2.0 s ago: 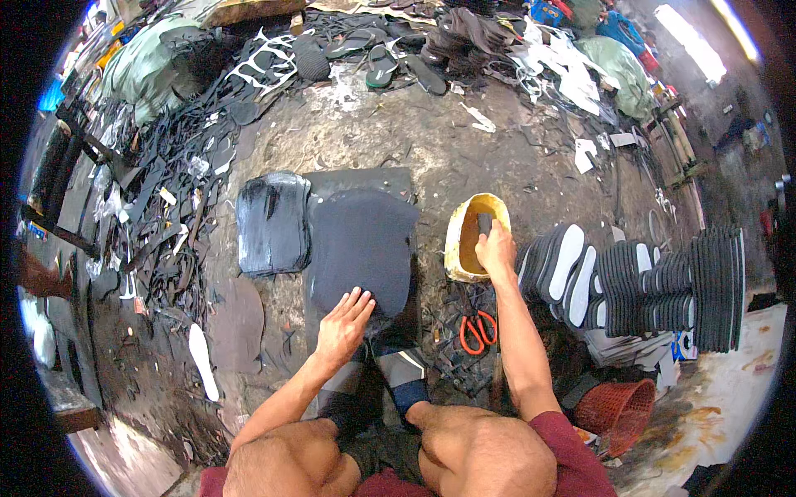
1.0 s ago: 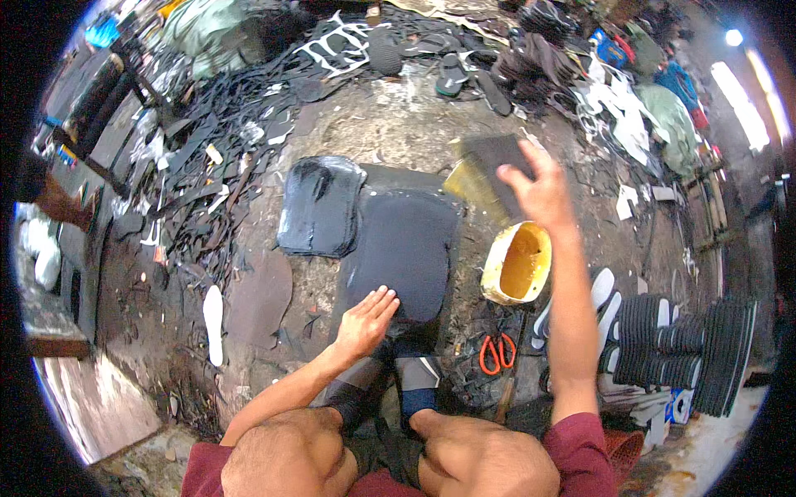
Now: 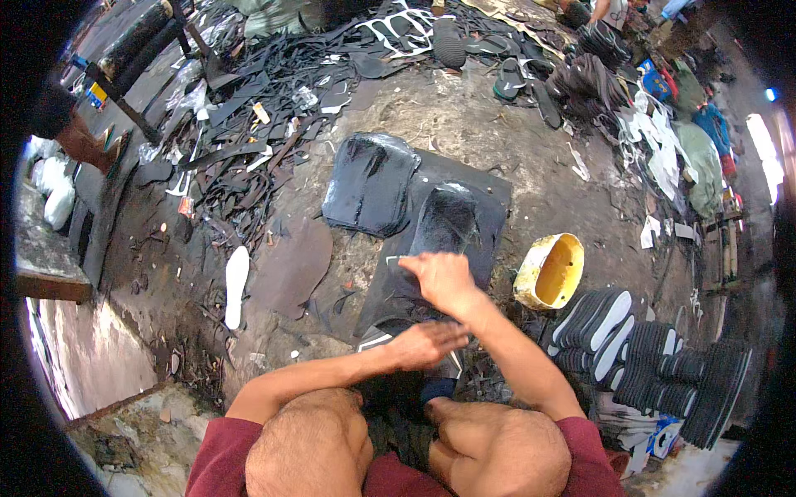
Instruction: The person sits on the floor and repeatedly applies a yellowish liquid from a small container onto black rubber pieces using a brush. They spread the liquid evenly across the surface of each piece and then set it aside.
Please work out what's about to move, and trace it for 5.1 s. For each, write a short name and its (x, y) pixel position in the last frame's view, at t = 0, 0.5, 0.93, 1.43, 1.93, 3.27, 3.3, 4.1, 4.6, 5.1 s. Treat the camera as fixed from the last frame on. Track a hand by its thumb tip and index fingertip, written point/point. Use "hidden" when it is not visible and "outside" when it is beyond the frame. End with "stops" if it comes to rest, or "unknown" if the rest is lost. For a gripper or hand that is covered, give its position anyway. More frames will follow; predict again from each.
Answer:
flat dark glue spreader: (408, 270) (454, 209) (497, 212) (501, 208) (456, 243) (584, 254) (579, 253) (392, 255) (412, 294) (471, 196)
black rubber piece: (449, 241) (449, 241) (449, 241) (449, 241) (449, 241) (379, 173) (372, 177) stops
left hand: (438, 354)/(462, 337) (438, 319)/(454, 299) (430, 316)/(447, 298) (423, 312)/(445, 292) (433, 325)/(446, 296) (358, 202)/(365, 196) (349, 213)/(355, 207) (424, 311)/(441, 288) (435, 380)/(465, 369) (439, 316)/(457, 299)
right hand: (421, 275)/(407, 264) (478, 216)/(456, 204) (525, 224)/(506, 208) (504, 222)/(507, 202) (468, 250)/(457, 239) (582, 261)/(589, 251) (576, 258)/(583, 248) (413, 244)/(394, 233) (412, 309)/(400, 294) (487, 206)/(465, 198)

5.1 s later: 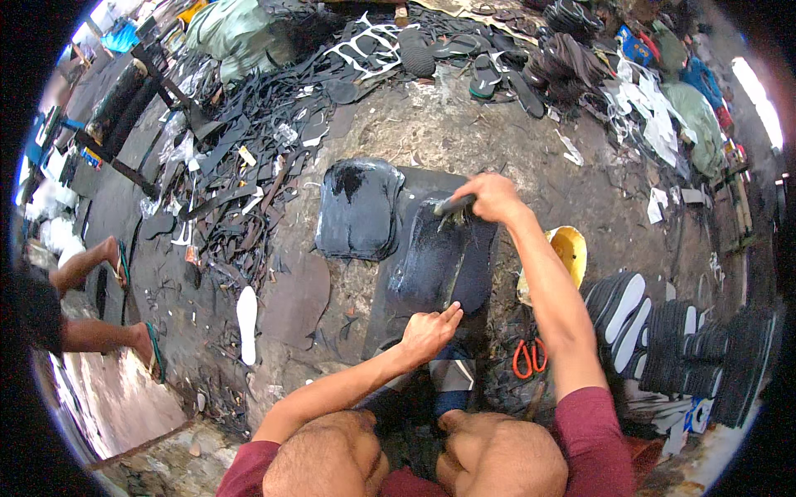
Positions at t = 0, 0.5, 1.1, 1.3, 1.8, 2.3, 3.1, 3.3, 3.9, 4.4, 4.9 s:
flat dark glue spreader: (455, 205) (480, 240) (448, 265) (435, 307) (577, 248) (586, 249) (467, 212) (383, 265) (403, 292) (487, 200) (480, 219)
black rubber piece: (442, 255) (442, 255) (442, 255) (442, 255) (442, 256) (451, 167) (358, 207) stops
left hand: (443, 330)/(459, 311) (445, 325)/(453, 310) (405, 304)/(416, 293) (374, 279)/(380, 265) (412, 304)/(435, 280) (390, 151)/(394, 141) (424, 327)/(437, 306) (424, 334)/(438, 310) (448, 368)/(474, 349) (453, 332)/(468, 311) (443, 321)/(456, 300)
right hand: (474, 212)/(450, 208) (493, 260)/(488, 239) (463, 272)/(446, 261) (456, 314)/(436, 303) (565, 265)/(571, 244) (584, 253)/(594, 236) (462, 207)/(466, 200) (401, 267)/(388, 265) (420, 295)/(404, 284) (495, 221)/(485, 196) (498, 229)/(479, 220)

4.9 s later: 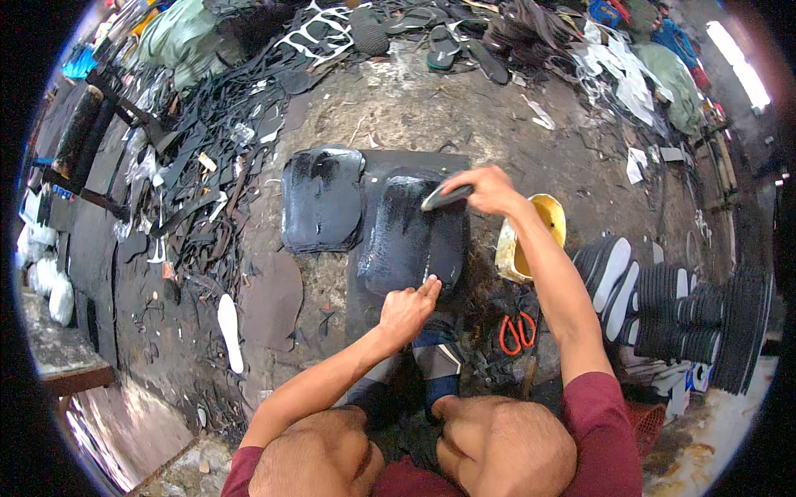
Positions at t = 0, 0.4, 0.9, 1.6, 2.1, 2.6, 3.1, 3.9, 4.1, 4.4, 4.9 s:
flat dark glue spreader: (446, 196) (450, 187) (422, 227) (544, 233) (583, 242) (577, 236) (499, 195) (386, 189) (433, 159) (440, 207) (555, 228)
black rubber piece: (413, 234) (413, 234) (413, 234) (413, 234) (418, 229) (400, 102) (321, 198) stops
left hand: (420, 306)/(430, 283) (428, 301)/(432, 279) (412, 304)/(427, 283) (388, 289)/(407, 264) (388, 289)/(409, 269) (349, 95)/(347, 83) (338, 257)/(333, 243) (365, 270)/(384, 297) (378, 309)/(379, 306) (375, 198)/(340, 199) (389, 303)/(398, 279)
right hand: (467, 204)/(446, 197) (461, 214)/(452, 193) (456, 234)/(429, 223) (536, 261)/(539, 221) (575, 245)/(580, 230) (575, 240)/(588, 224) (494, 209)/(502, 185) (380, 170)/(387, 173) (445, 145)/(439, 150) (463, 195)/(452, 194) (554, 225)/(571, 214)

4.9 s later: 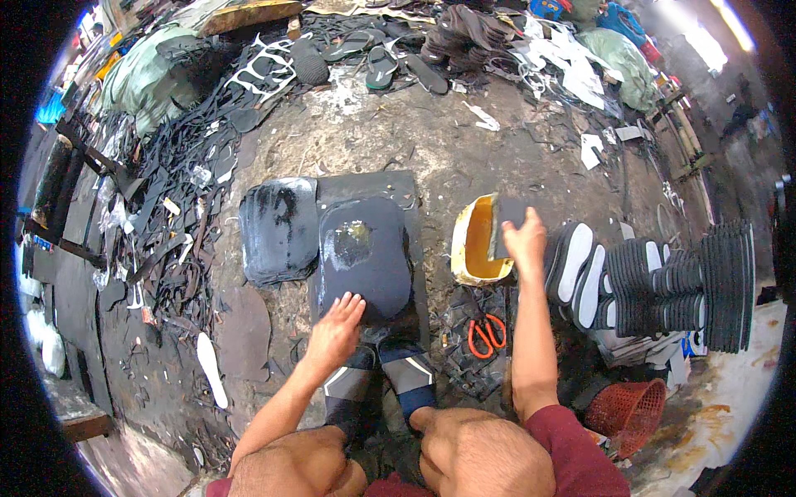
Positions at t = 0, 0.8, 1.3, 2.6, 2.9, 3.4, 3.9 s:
flat dark glue spreader: (509, 226) (538, 198) (386, 222) (343, 329) (349, 247) (403, 213) (396, 219)
left hand: (352, 324)/(356, 299) (362, 324)/(368, 298) (365, 325)/(372, 303) (415, 394)/(439, 376) (393, 336)/(404, 308) (384, 332)/(394, 305) (378, 332)/(386, 305)
right hand: (506, 223)/(524, 210) (554, 202)/(542, 194) (380, 210)/(396, 180) (352, 338)/(328, 328) (381, 250)/(348, 243) (421, 224)/(405, 213) (403, 233)/(400, 213)

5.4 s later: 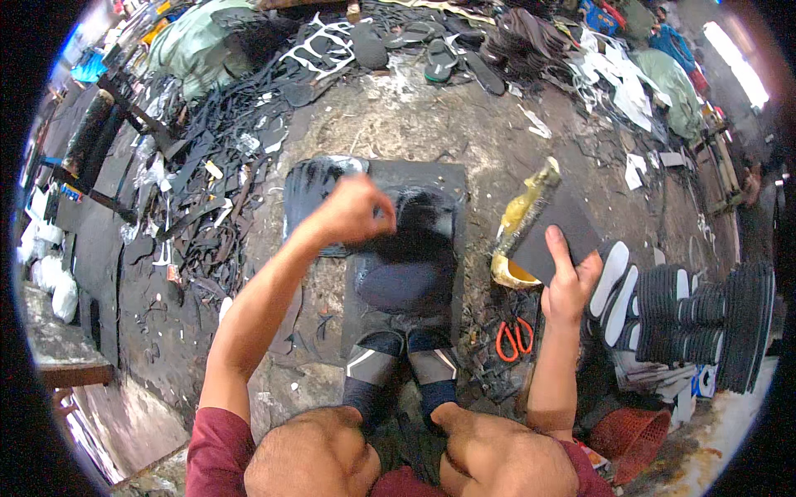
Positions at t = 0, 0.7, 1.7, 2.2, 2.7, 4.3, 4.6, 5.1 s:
flat dark glue spreader: (551, 229) (496, 191) (386, 228) (383, 267) (421, 200) (467, 261) (539, 217) (549, 213)
black rubber piece: (414, 224) (319, 210) stops
black rubber piece: (400, 283) (400, 283) (400, 283) (400, 283) (400, 283) (400, 283) (408, 236) (327, 159)
left hand: (386, 226)/(386, 220) (353, 268)/(348, 257) (408, 319)/(423, 292) (433, 352)/(450, 332) (415, 322)/(426, 304) (371, 302)/(377, 283) (379, 272)/(383, 264) (302, 205)/(305, 198)
right hand: (550, 231)/(563, 215) (491, 196)/(509, 172) (401, 228)/(388, 220) (412, 279)/(389, 262) (439, 204)/(418, 204) (456, 296)/(452, 269) (534, 226)/(543, 208) (552, 217)/(562, 202)

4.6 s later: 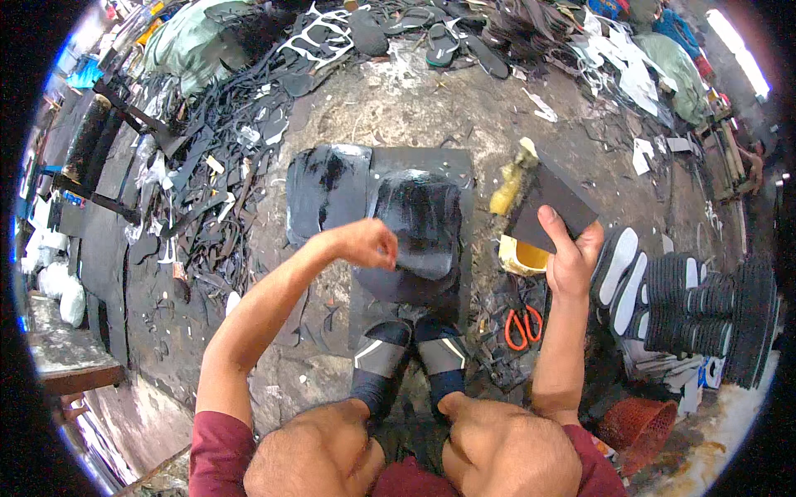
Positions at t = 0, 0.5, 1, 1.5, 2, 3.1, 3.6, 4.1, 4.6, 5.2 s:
flat dark glue spreader: (547, 203) (558, 198) (438, 210) (350, 300) (374, 282) (456, 204) (452, 213) (440, 211) (413, 218) (545, 219)
black rubber piece: (414, 224) (332, 148) (328, 193) stops
left hand: (386, 260)/(390, 252) (307, 195)/(309, 188) (407, 302)/(413, 281) (402, 309)/(414, 284) (436, 344)/(454, 324) (422, 304)/(433, 284) (417, 301)/(431, 275) (401, 298)/(409, 283) (398, 307)/(402, 290) (403, 293)/(413, 260)
right hand: (542, 212)/(551, 193) (560, 203)/(570, 187) (442, 196)/(460, 175) (363, 271)/(344, 272) (391, 277)/(375, 268) (475, 220)/(458, 205) (464, 231)/(461, 211) (456, 233)/(450, 212) (430, 225)/(411, 216) (542, 247)/(542, 209)

